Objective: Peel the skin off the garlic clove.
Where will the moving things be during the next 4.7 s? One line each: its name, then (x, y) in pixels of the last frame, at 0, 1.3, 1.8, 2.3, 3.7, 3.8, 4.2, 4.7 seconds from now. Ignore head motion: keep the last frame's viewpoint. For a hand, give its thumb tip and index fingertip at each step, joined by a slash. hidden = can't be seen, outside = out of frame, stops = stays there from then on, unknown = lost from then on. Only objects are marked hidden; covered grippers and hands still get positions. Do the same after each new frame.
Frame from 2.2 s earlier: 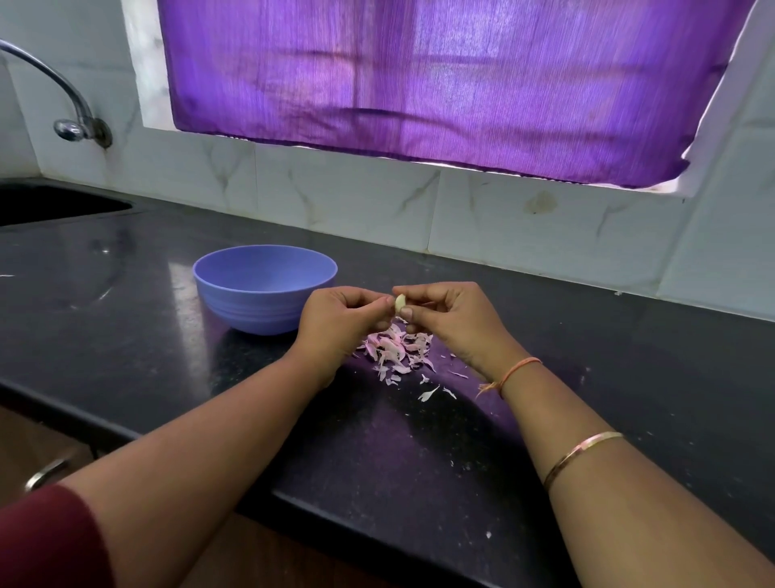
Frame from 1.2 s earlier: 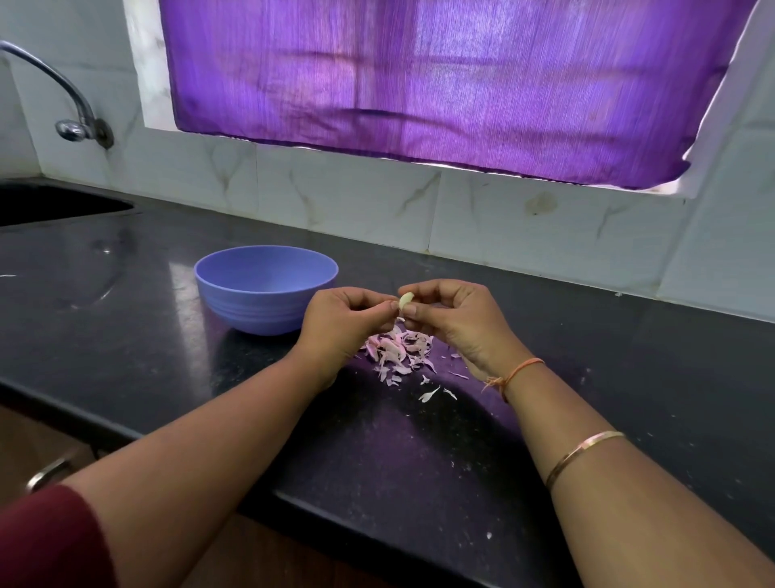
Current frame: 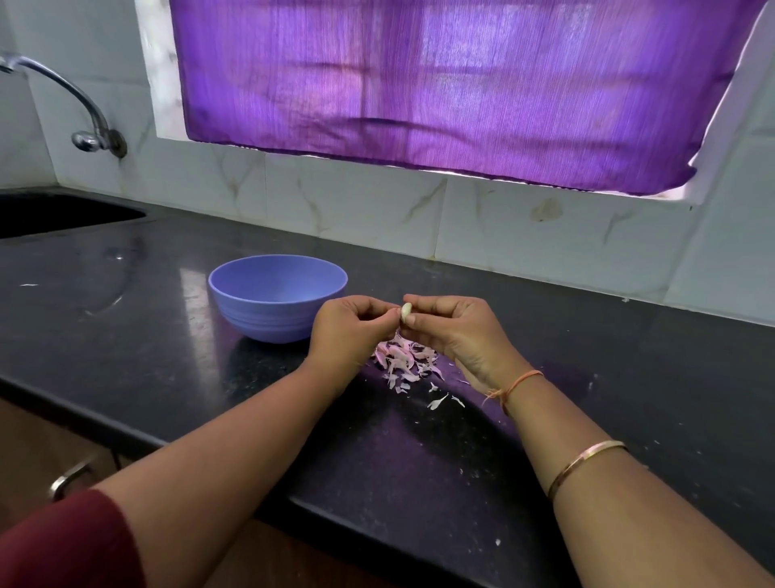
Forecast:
left hand: (401, 309)/(406, 311) (392, 300)/(397, 301) (405, 304)/(408, 306) (402, 313)/(407, 300) (381, 317)/(391, 305) stops
right hand: (404, 321)/(402, 303) (412, 322)/(413, 301) (411, 327)/(417, 303) (409, 324)/(411, 298) (374, 261)/(371, 258) (398, 277)/(397, 272) (395, 340)/(405, 348) (404, 337)/(405, 344)

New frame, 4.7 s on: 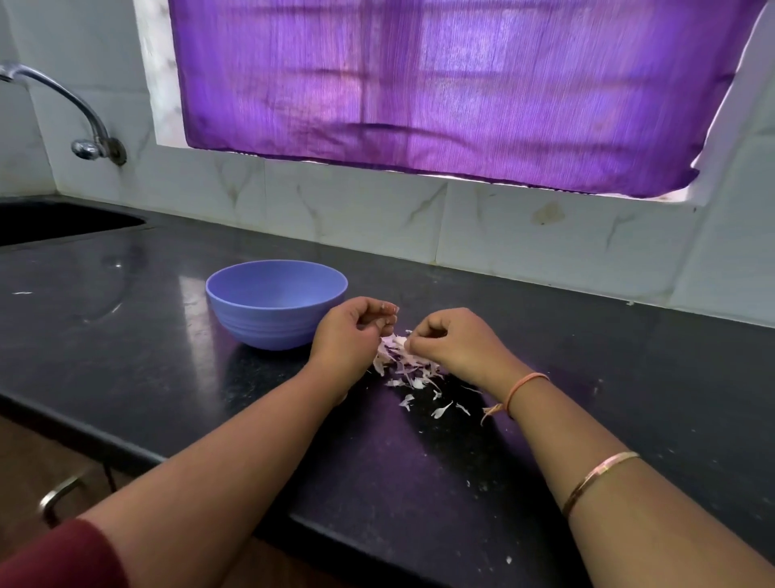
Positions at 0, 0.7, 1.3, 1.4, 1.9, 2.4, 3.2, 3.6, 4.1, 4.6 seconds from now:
garlic clove: hidden (425, 383) (425, 387) (419, 391) (426, 315) (415, 321) hidden hidden hidden hidden
left hand: (379, 323)/(397, 310) (399, 323)/(406, 312) (389, 319)/(399, 309) (390, 320)/(399, 310) (422, 322)/(420, 316) (414, 321)/(414, 309) (365, 321)/(399, 309) (364, 313)/(392, 303) (371, 313)/(394, 305) (407, 312)/(417, 313)
right hand: (407, 342)/(408, 350) (430, 319)/(429, 331) (411, 382)/(411, 370) (411, 387)/(409, 377) (429, 307)/(427, 305) (413, 324)/(415, 314) (427, 276)/(427, 279) (410, 320)/(405, 324) (415, 348)/(407, 359) (428, 309)/(427, 302)

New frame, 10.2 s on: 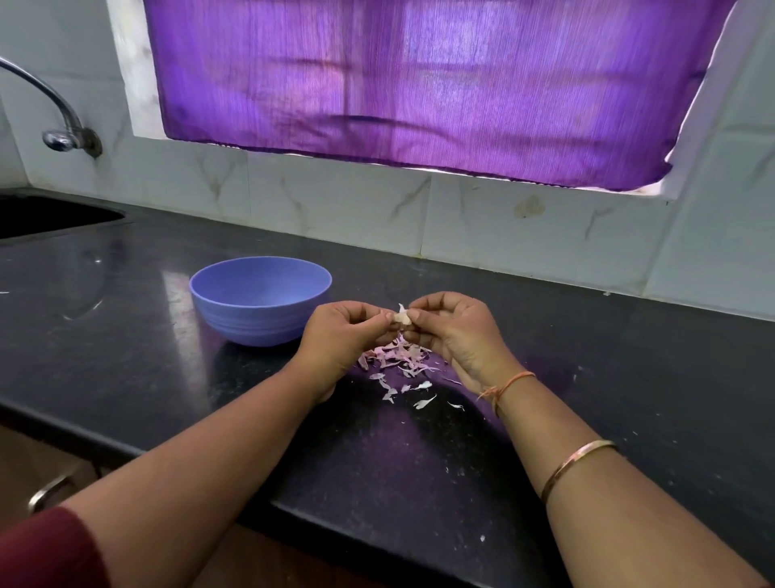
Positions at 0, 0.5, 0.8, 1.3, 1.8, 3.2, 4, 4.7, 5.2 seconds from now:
left hand: (390, 317)/(397, 321) (385, 315)/(391, 318) (381, 314)/(389, 319) (391, 312)/(380, 325) (395, 313)/(398, 309) (391, 315)/(397, 314) (390, 315)/(393, 321) (391, 310)/(397, 309) (393, 314)/(398, 313)
right hand: (407, 317)/(408, 311) (405, 318)/(402, 312) (410, 312)/(407, 309) (400, 316)/(395, 299) (395, 316)/(399, 313) (400, 318)/(410, 315) (398, 325)/(407, 324) (400, 318)/(402, 310) (398, 323)/(402, 320)

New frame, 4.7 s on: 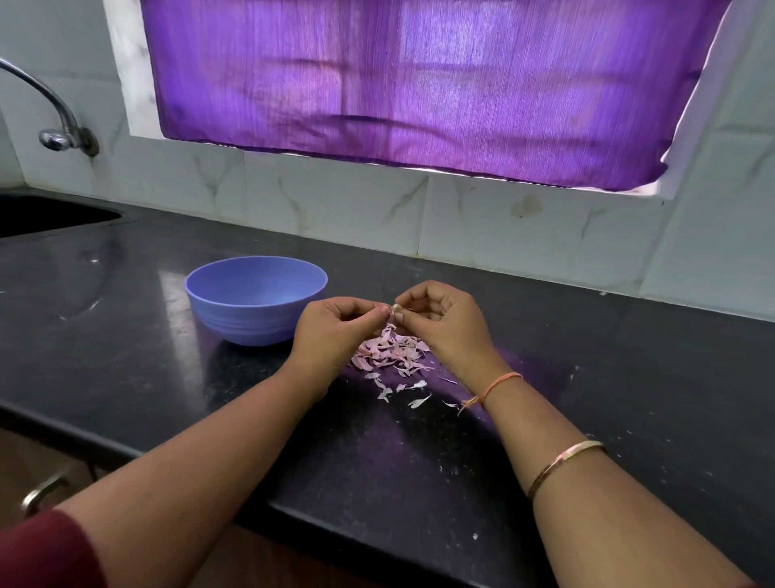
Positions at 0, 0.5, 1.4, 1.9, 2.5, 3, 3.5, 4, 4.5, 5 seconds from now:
garlic clove: (396, 310) (395, 317) (393, 309) (396, 315) (389, 319) (390, 308) (408, 294) (409, 299) (400, 305) (398, 305)
left hand: (386, 309)/(392, 308) (387, 313)/(393, 312) (384, 310)/(391, 308) (389, 310)/(393, 313) (384, 317)/(385, 323) (378, 318)/(380, 325) (377, 318)/(378, 326) (374, 311)/(379, 316) (361, 314)/(385, 300) (375, 305)/(376, 308)
right hand: (395, 317)/(397, 309) (393, 322)/(396, 319) (389, 320)/(398, 314) (395, 316)/(402, 316) (390, 323)/(397, 323) (388, 316)/(382, 307) (409, 294)/(399, 286) (408, 295)/(402, 294) (400, 309)/(399, 300) (399, 309)/(398, 303)

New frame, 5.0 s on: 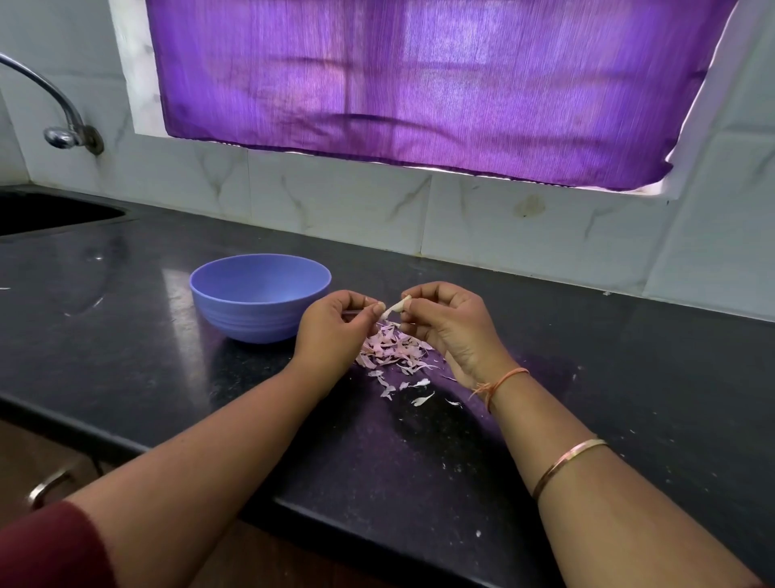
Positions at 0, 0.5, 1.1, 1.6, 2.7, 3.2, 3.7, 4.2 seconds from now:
left hand: (379, 303)/(380, 306) (394, 314)/(390, 300) (380, 307)/(377, 286) (371, 308)/(385, 301) (385, 316)/(393, 310) (379, 301)/(382, 318) (388, 309)/(394, 298) (394, 314)/(393, 313)

